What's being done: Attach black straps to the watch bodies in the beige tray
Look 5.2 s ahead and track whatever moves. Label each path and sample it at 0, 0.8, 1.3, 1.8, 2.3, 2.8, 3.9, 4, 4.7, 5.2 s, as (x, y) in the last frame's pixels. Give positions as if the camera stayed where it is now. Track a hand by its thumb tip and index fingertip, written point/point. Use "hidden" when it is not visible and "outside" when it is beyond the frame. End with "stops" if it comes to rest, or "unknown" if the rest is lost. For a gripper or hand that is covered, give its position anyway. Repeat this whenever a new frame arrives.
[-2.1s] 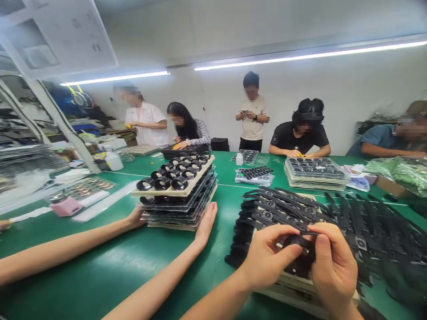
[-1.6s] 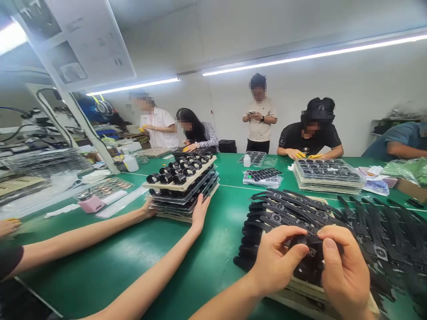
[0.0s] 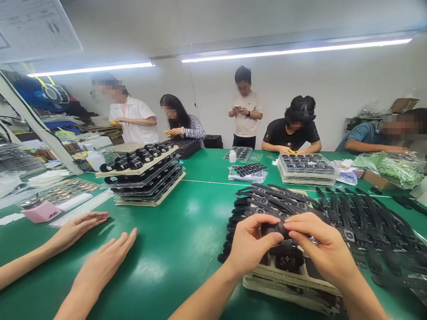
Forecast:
black smartwatch with strap: (277, 234) (279, 234) (279, 234) (279, 232) (278, 236) (276, 237) (281, 234) (282, 234) (288, 244) (310, 238)
left hand: (284, 238)/(278, 224) (284, 233)/(280, 222) (287, 238)/(278, 221) (287, 237)/(278, 221) (287, 243)/(281, 227) (284, 245)/(279, 228) (285, 234)/(273, 221) (281, 231)/(272, 224) (278, 243)/(281, 237) (270, 235)/(275, 231)
right hand: (292, 236)/(284, 230) (289, 234)/(282, 229) (290, 232)/(281, 226) (289, 230)/(285, 223) (287, 237)/(281, 230) (287, 242)/(278, 231) (282, 237)/(274, 219) (280, 235)/(275, 223) (278, 236)/(280, 233) (305, 229)/(302, 221)

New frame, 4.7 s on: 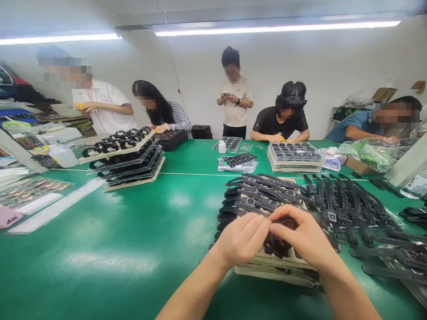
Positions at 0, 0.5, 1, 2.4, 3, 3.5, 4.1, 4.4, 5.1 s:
black smartwatch with strap: (278, 231) (301, 225) (308, 247) (314, 248) stops
black smartwatch with strap: hidden (276, 223) (274, 223) (224, 217) (268, 215) (267, 219) (268, 229) (256, 224) (263, 233)
left hand: (268, 232)/(271, 226) (259, 225)/(264, 221) (251, 216)/(255, 214) (228, 196)/(224, 196) (259, 214)/(261, 203) (272, 238)/(269, 210) (269, 236)/(273, 220) (244, 208)/(257, 206) (259, 220)/(271, 211)
right hand: (268, 225)/(269, 221) (293, 216)/(291, 208) (304, 246)/(302, 242) (245, 258)/(257, 221) (276, 222)/(271, 217) (272, 208)/(274, 231) (281, 214)/(290, 231) (273, 219)/(265, 211) (269, 216)/(265, 215)

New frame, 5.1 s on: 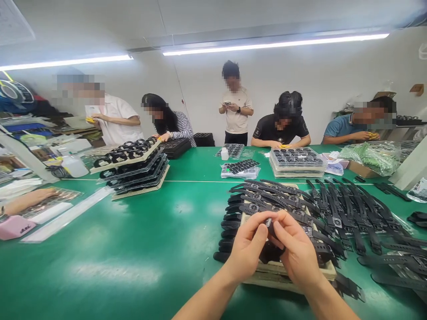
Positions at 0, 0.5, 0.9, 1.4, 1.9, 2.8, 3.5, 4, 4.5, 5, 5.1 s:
black smartwatch with strap: (269, 238) (269, 239) (266, 248) (269, 256) (269, 257) (280, 251) (277, 230) (260, 221) (261, 226) (274, 221) (273, 222)
left hand: (264, 225)/(275, 217) (275, 231)/(277, 216) (271, 227)/(275, 232) (277, 229)/(287, 248) (278, 231)/(286, 241) (282, 238)/(294, 260) (273, 242)/(278, 222) (269, 231)/(270, 223) (258, 222)/(251, 209) (267, 227)/(267, 216) (268, 227)/(269, 217)
right hand: (274, 221)/(270, 221) (275, 219)/(274, 219) (279, 222)/(262, 214) (286, 211)/(281, 214) (274, 217)/(272, 227) (291, 207)/(284, 215) (283, 217)/(278, 217) (273, 235)/(261, 209) (263, 240)/(257, 213) (276, 222)/(275, 218) (275, 224)/(273, 220)

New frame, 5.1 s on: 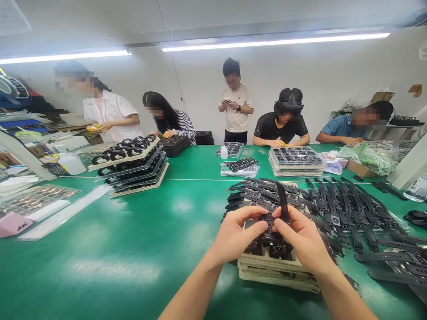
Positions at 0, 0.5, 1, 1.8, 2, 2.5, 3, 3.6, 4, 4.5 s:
black smartwatch with strap: (274, 220) (275, 219) (275, 223) (274, 226) (273, 222) (271, 226) (272, 230) (277, 236) (273, 220) (265, 222)
left hand: (268, 224)/(269, 215) (273, 221)/(270, 212) (277, 228)/(267, 212) (275, 225)/(271, 216) (273, 221)/(268, 211) (275, 223)/(268, 213) (274, 235)/(268, 225) (265, 237)/(264, 233) (235, 213)/(239, 210) (244, 221)/(247, 219)
right hand: (275, 221)/(273, 218) (276, 219)/(275, 215) (286, 224)/(278, 220) (278, 221)/(270, 219) (277, 218)/(273, 211) (274, 222)/(265, 214) (272, 229)/(265, 225) (275, 229)/(271, 228) (268, 212)/(262, 205) (251, 223)/(250, 223)

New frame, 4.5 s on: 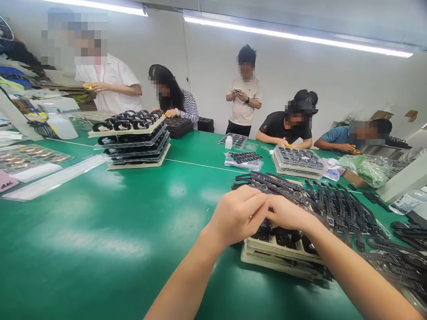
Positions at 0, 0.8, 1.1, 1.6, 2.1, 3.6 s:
black smartwatch with strap: (281, 211) (270, 212) (270, 212) (270, 212) (270, 212) hidden
black smartwatch with strap: hidden (281, 195) (280, 200) (237, 191) (252, 195) (274, 216)
small watch screen film: hidden hidden hidden hidden (288, 202) (274, 211)
left hand: (263, 206)/(265, 206) (269, 205)/(273, 198) (267, 207)/(276, 192) (245, 174)/(232, 177) (248, 177)/(246, 168) (257, 193)/(277, 188)
right hand: (259, 212)/(257, 212) (310, 193)/(310, 192) (300, 202)/(294, 200) (274, 199)/(271, 201) (294, 197)/(283, 192) (280, 213)/(275, 207)

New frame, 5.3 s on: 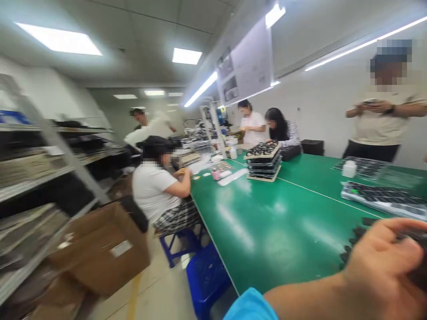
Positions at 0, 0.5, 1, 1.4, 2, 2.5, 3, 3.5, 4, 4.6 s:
black smartwatch with strap: (414, 242) outside outside outside outside outside outside outside outside outside

